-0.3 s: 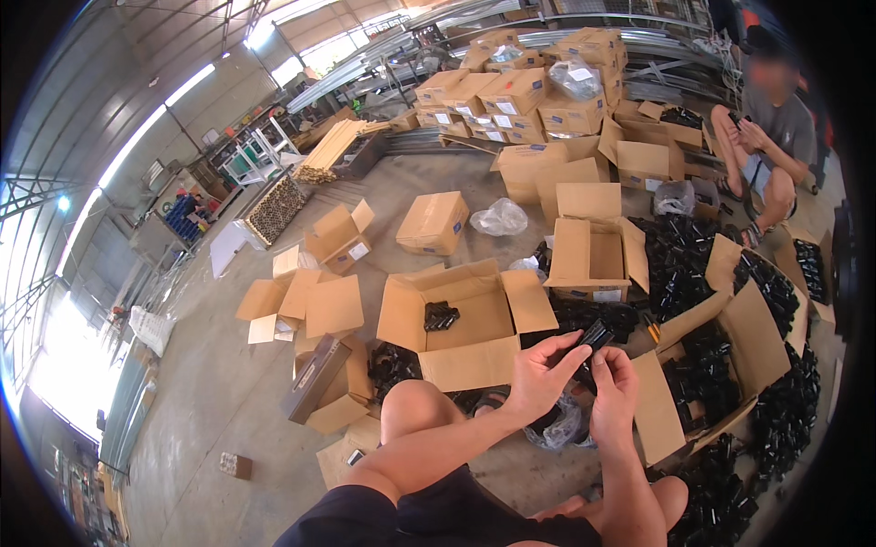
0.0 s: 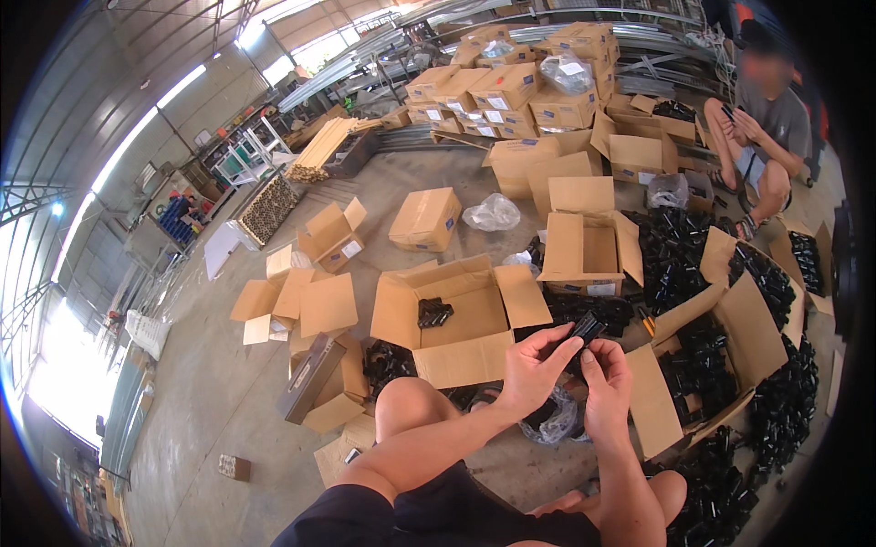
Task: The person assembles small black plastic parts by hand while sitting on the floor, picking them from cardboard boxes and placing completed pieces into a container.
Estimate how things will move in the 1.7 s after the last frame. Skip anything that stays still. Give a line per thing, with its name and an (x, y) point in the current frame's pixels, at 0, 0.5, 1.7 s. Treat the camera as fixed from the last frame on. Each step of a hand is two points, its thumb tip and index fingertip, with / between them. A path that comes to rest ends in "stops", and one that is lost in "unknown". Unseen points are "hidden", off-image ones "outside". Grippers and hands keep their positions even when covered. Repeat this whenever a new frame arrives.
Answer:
small black plastic part: (584, 330) (588, 334) (678, 293)
left hand: (573, 344)/(575, 326) (575, 348)/(577, 331) (519, 290)/(530, 282)
right hand: (594, 348)/(588, 350) (591, 353)/(589, 352) (668, 315)/(669, 307)

